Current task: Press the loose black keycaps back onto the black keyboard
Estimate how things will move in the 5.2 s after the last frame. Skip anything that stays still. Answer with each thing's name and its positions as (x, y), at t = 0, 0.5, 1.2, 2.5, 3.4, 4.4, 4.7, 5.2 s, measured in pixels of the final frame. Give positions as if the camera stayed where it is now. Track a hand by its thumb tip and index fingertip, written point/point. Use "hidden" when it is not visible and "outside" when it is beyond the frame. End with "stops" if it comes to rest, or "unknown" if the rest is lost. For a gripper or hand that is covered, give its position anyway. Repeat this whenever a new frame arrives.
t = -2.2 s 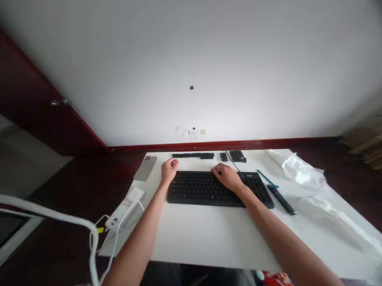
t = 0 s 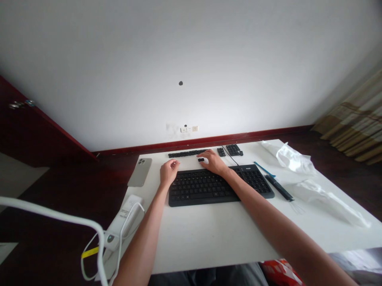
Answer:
small black keycap: (202, 160) (206, 160) (219, 174) (217, 181) (217, 181) (217, 181) (217, 181) hidden
right hand: (202, 162)/(197, 157) (208, 162)/(205, 158) (222, 175)/(217, 173) (220, 179)/(216, 182) (218, 182)/(215, 171) stops

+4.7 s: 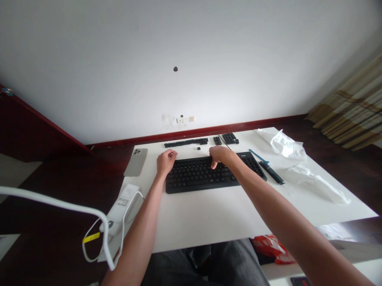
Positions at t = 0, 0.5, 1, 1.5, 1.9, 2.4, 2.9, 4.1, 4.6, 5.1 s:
small black keycap: (199, 149) (199, 149) (199, 149) (199, 149) (203, 151) (207, 154) (208, 154) (208, 153) (208, 152) (207, 157)
right hand: (213, 170)/(211, 156) (214, 168)/(211, 158) (209, 155)/(210, 157) (199, 157)/(198, 145) (199, 157)/(198, 149) (207, 151)/(205, 152) (206, 151)/(206, 155) (208, 154)/(205, 152) (212, 153)/(207, 152) (209, 158)/(205, 157)

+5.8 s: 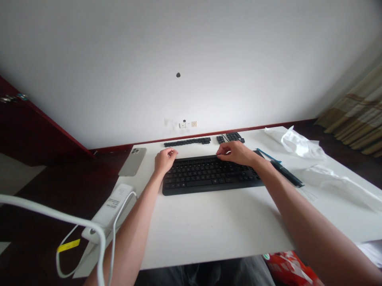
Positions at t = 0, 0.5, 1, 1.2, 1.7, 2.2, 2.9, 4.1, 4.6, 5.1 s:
small black keycap: (218, 154) (219, 154) (221, 162) (219, 161) (220, 165) (220, 165) (221, 166) hidden hidden hidden
left hand: (176, 152)/(177, 155) (176, 152)/(177, 155) (176, 152)/(177, 155) (176, 152)/(177, 155) (176, 152)/(177, 155) (176, 152)/(177, 155) (176, 152)/(177, 155) (176, 151)/(177, 154) (188, 150)/(191, 154) outside
right hand: (221, 157)/(220, 157) (223, 156)/(217, 156) (224, 165)/(220, 164) (224, 167)/(219, 164) (224, 166)/(221, 166) (223, 164)/(219, 167) (221, 169)/(222, 160) (220, 161)/(213, 155) (214, 153)/(215, 156) (216, 149)/(215, 156)

